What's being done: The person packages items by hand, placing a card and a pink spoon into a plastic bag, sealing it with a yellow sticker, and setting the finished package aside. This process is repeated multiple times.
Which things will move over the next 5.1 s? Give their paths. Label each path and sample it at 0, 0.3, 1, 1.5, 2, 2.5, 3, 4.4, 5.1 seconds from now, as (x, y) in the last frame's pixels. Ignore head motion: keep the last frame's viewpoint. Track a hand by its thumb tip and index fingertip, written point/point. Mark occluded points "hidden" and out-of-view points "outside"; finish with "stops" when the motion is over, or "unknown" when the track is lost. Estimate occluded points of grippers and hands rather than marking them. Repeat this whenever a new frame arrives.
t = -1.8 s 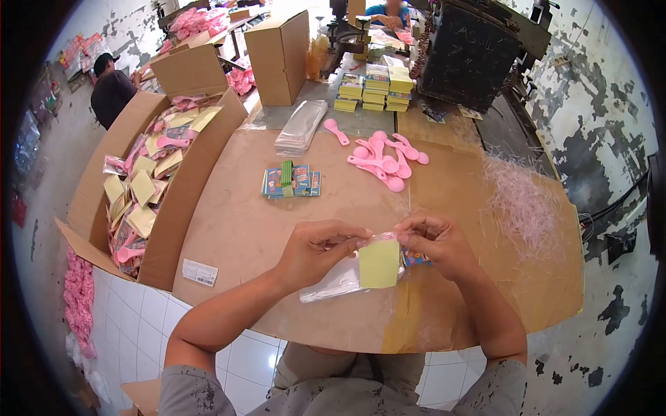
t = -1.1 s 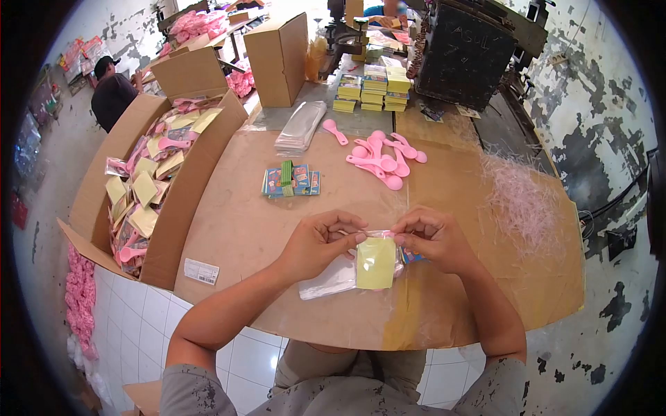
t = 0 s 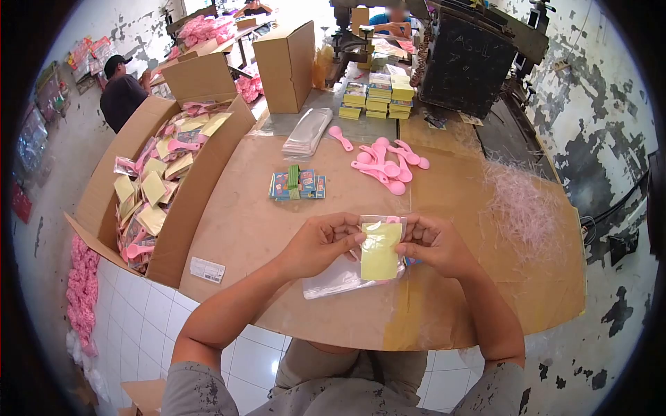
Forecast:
clear packet with yellow-backed card and pink spoon: (381, 249) (370, 231) (368, 237) (368, 240) (368, 239) (362, 245) (360, 244) hidden hidden
left hand: (361, 237)/(369, 225) (373, 249)/(375, 227) (366, 256)/(368, 225) (365, 261)/(373, 219) (363, 257)/(370, 222) (363, 259)/(371, 229) (361, 259)/(371, 228) (171, 114)/(164, 114) (202, 129)/(201, 119)
right hand: (399, 247)/(391, 225) (398, 242)/(400, 206) (397, 252)/(389, 244) (393, 257)/(394, 253) (402, 246)/(406, 241) (388, 262)/(393, 259) (385, 260)/(390, 260) (381, 272)/(370, 262) (375, 276)/(368, 268)

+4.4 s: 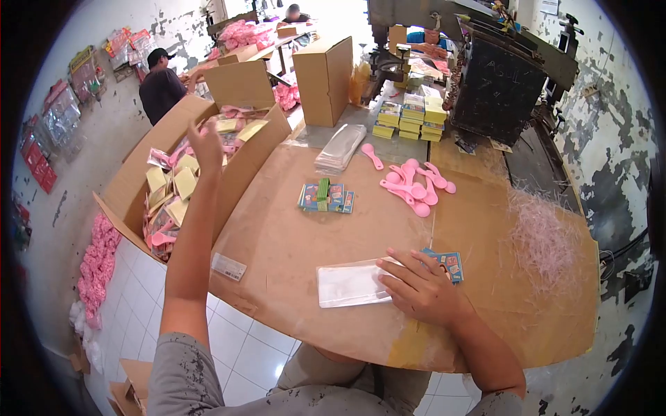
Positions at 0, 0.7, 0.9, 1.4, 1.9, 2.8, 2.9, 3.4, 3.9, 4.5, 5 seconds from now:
clear plastic bag: hidden hidden hidden hidden hidden (379, 261) (378, 265) (370, 266) (372, 277) stops
blue picture card with yellow back: (445, 266) (445, 266) (445, 266) (445, 266) (438, 268) (412, 269) (410, 273) (414, 270) (429, 252) (410, 273) (375, 285)
left hand: (210, 116)/(203, 114) (238, 132)/(238, 123) (230, 136)/(228, 127) (215, 163)/(209, 155) (347, 208)/(342, 180) (379, 258)/(379, 252) (378, 255)/(378, 250) (371, 242)/(370, 236) (384, 259)/(388, 236) (385, 271)/(395, 243) (384, 266)/(395, 242)
right hand: (396, 289)/(386, 279) (390, 293)/(384, 284) (390, 292)/(386, 284) (391, 297)/(389, 290) (436, 261)/(436, 249) (424, 272)/(423, 263) (423, 275)/(418, 265) (428, 276)/(421, 261) (439, 253)/(444, 232) (427, 268)/(423, 243) (415, 229)/(413, 225)

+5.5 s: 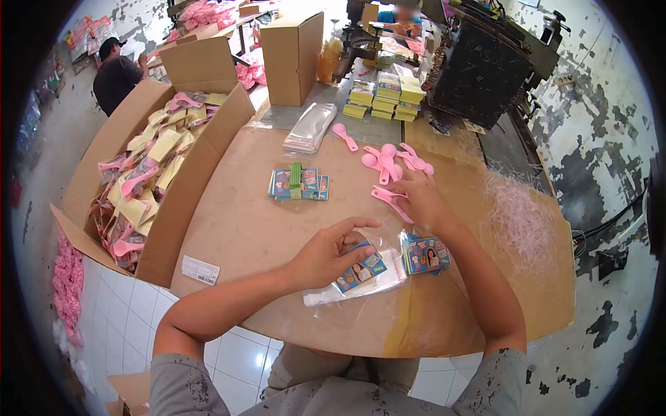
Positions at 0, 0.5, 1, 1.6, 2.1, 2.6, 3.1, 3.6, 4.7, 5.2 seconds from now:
clear plastic bag: (360, 270) (362, 269) (360, 272) (359, 276) (355, 276) (357, 273) (354, 284) (361, 282) (380, 274) (384, 273)
blue picture card with yellow back: (359, 269) (360, 268) (361, 263) (359, 272) (356, 280) (355, 284) (355, 288) (361, 282) (380, 274) (384, 273)
pink plastic spoon: (393, 194) (389, 209) (405, 207) (387, 222) (367, 270) hidden hidden hidden (382, 269) (384, 271)
pink plastic spoon: (396, 207) (376, 219) stops
left hand: (371, 252)/(379, 225) (372, 248)/(380, 223) (369, 246)/(376, 223) (369, 245)/(379, 232) (370, 248)/(382, 231) (375, 263)/(387, 230) (363, 265)/(377, 233) (369, 247)/(380, 220) (370, 256)/(380, 243) (372, 256)/(385, 246)
right hand: (397, 198)/(392, 186) (395, 208)/(387, 192) (404, 206)/(403, 171) (393, 217)/(399, 184) (393, 251)/(386, 243) (393, 237)/(391, 221) (384, 238)/(385, 221) (545, 210)/(543, 204) (406, 251)/(399, 245) (407, 255)/(401, 245)

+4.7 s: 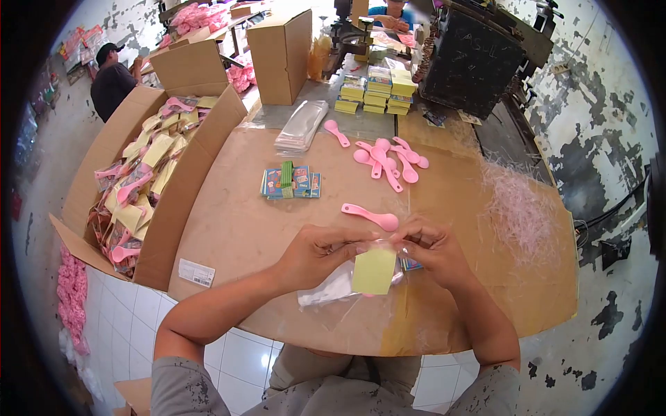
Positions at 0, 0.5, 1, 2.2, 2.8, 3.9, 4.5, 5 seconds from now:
clear plastic bag: (373, 271) (377, 270) (380, 252) hidden hidden hidden hidden hidden
blue picture card with yellow back: (373, 271) (377, 270) (380, 252) hidden hidden hidden hidden hidden
pink plastic spoon: (375, 266) (377, 268) (380, 253) hidden hidden hidden hidden hidden
pink plastic spoon: (370, 216) (370, 216) (370, 216) (370, 216) (370, 216) (370, 216) (380, 203) (386, 216)
clear plastic bag: hidden hidden hidden (350, 251) (350, 267) (350, 263) (343, 260) (350, 269)
blue picture card with yellow back: (414, 259) (414, 259) hidden (419, 237) (400, 255) (354, 254) (339, 257) (347, 266)
left hand: (361, 253)/(371, 239) (363, 253)/(377, 243) (367, 236)/(375, 217) (358, 240)/(358, 230) (362, 247)/(363, 214) (357, 245)/(363, 212) (352, 232)/(357, 208) (359, 238)/(367, 219)
right hand: (399, 247)/(392, 241) (400, 250)/(394, 240) (397, 257)/(391, 232) (429, 236)/(428, 224) (411, 251)/(404, 234) (381, 242)/(378, 235) (377, 193)/(374, 170) (394, 204)/(400, 176)

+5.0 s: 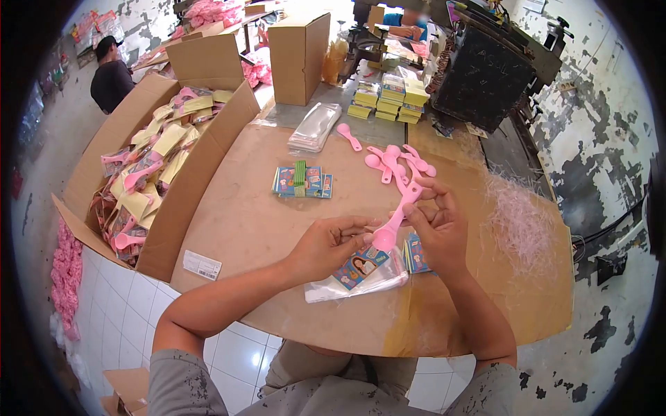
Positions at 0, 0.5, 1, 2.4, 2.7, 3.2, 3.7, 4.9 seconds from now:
pink plastic spoon: (396, 219) (354, 291) (347, 300) hidden hidden hidden (368, 262) (379, 269)
clear plastic bag: (360, 268) (349, 280) (345, 290) (360, 279) (359, 284) (364, 279) (372, 268) (383, 268)
blue picture card with yellow back: (360, 265) (329, 290) (322, 304) (360, 283) (358, 288) (364, 282) (372, 271) (382, 270)
left hand: (370, 239)/(379, 222) (369, 234)/(378, 226) (365, 286)/(368, 275) (371, 255)/(381, 223) (371, 264)/(382, 231) (371, 246)/(383, 221) (373, 241)/(379, 230) (370, 244)/(379, 236)
right hand: (408, 208)/(415, 181) (406, 240)/(393, 244) (408, 258)/(389, 249) (387, 239)/(387, 223) (387, 235)/(388, 220) (531, 236)/(529, 230) (463, 241)/(461, 223) (408, 248)/(404, 243)

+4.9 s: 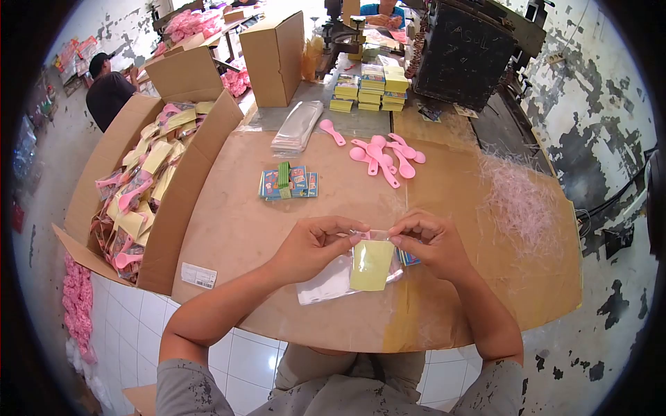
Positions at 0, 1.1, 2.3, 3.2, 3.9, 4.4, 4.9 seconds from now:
clear plastic bag: (371, 263) (177, 89) hidden hidden hidden hidden hidden
blue picture card with yellow back: (371, 265) (178, 85) hidden hidden hidden hidden hidden
blue picture card with yellow back: (412, 253) (412, 253) (389, 278) (401, 245) (350, 258) stops
pink plastic spoon: hidden hidden hidden hidden hidden (394, 177) (391, 213)
pink plastic spoon: (404, 165) (404, 165) (404, 165) (404, 165) (404, 165) (392, 195) (389, 192)
pink plastic spoon: hidden hidden (383, 167) (383, 167) (383, 167) (369, 184) (353, 186)
left hand: (355, 240)/(365, 231) (199, 137)/(212, 123) (351, 241)/(351, 236) (365, 258)/(366, 217) (361, 248)/(365, 226) (355, 244)/(361, 229) (360, 243)/(367, 223)
right hand: (397, 241)/(391, 235) (430, 222)/(426, 204) (396, 273)/(388, 266) (407, 240)/(403, 219) (406, 179)/(400, 170) (400, 183)/(400, 174) (399, 222)/(389, 210)

